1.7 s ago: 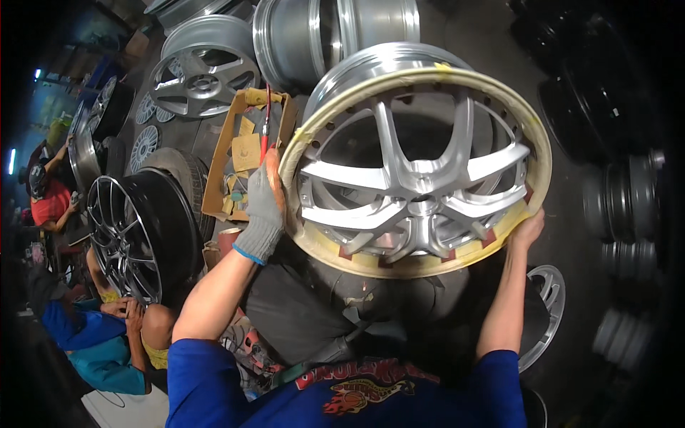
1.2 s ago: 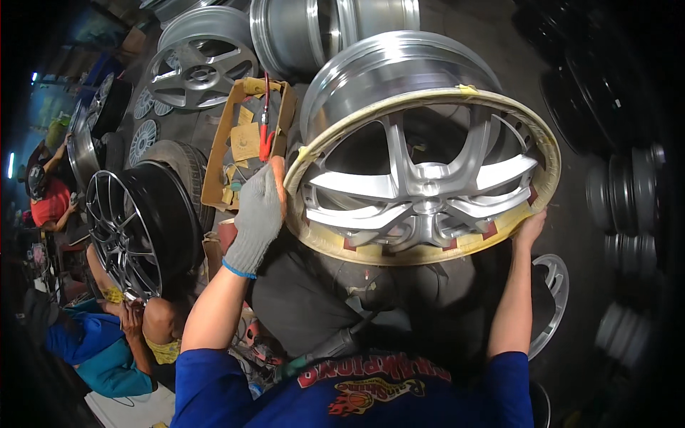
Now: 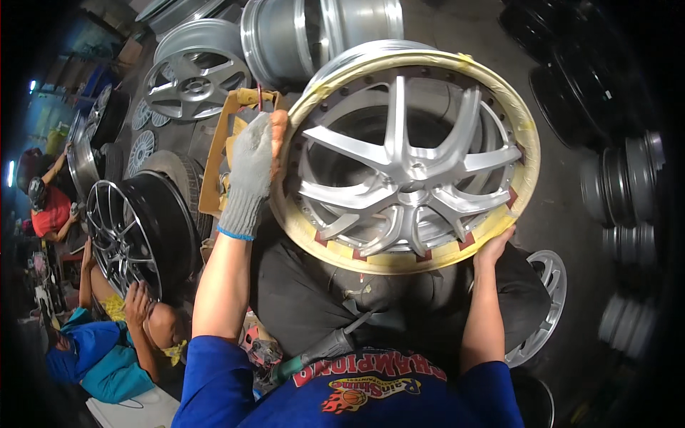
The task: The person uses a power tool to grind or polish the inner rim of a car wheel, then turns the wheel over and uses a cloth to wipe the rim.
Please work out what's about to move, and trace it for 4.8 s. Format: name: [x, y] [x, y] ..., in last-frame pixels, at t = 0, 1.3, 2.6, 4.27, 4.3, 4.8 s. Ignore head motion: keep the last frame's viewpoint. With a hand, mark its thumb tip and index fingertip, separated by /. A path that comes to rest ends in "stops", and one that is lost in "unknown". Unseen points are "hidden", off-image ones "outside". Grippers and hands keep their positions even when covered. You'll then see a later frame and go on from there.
green and gray angle grinder with red-tipped bit: [327, 347] [327, 347] [327, 347] [335, 328] [336, 326] [392, 301]
left hand: [271, 124]/[274, 129] [276, 106]/[277, 112] [225, 170]/[232, 169] [325, 346]/[322, 324] [322, 337]/[321, 320] [343, 295]/[356, 287]
right hand: [513, 226]/[501, 215] [526, 216]/[511, 204] [526, 226]/[524, 224] [351, 367]/[334, 333] [352, 362]/[337, 327] [412, 322]/[400, 283]

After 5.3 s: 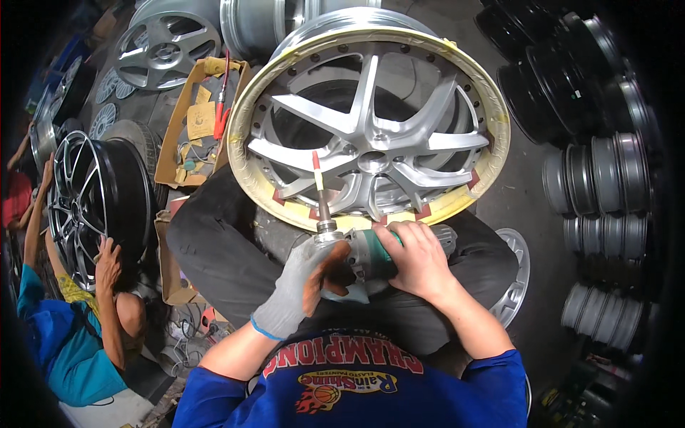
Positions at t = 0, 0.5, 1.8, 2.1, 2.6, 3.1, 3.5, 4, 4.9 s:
green and gray angle grinder with red-tipped bit: [375, 253] [369, 248] [376, 239] [375, 240] [377, 241] [364, 251] [359, 257] [352, 258] [337, 254]
left hand: [342, 245]/[347, 250] [335, 233]/[349, 239] [341, 237]/[354, 230] [344, 236]/[354, 229] [345, 240]/[354, 227] [334, 236]/[341, 236] [336, 247]/[339, 245] [325, 241]/[327, 259] [308, 237]/[317, 243]
right hand: [392, 274]/[378, 227] [383, 253]/[378, 221] [389, 250]/[382, 214] [389, 251]/[380, 215] [390, 252]/[384, 215] [380, 263]/[371, 223] [372, 275]/[365, 230] [368, 273]/[368, 231] [354, 264]/[352, 229]

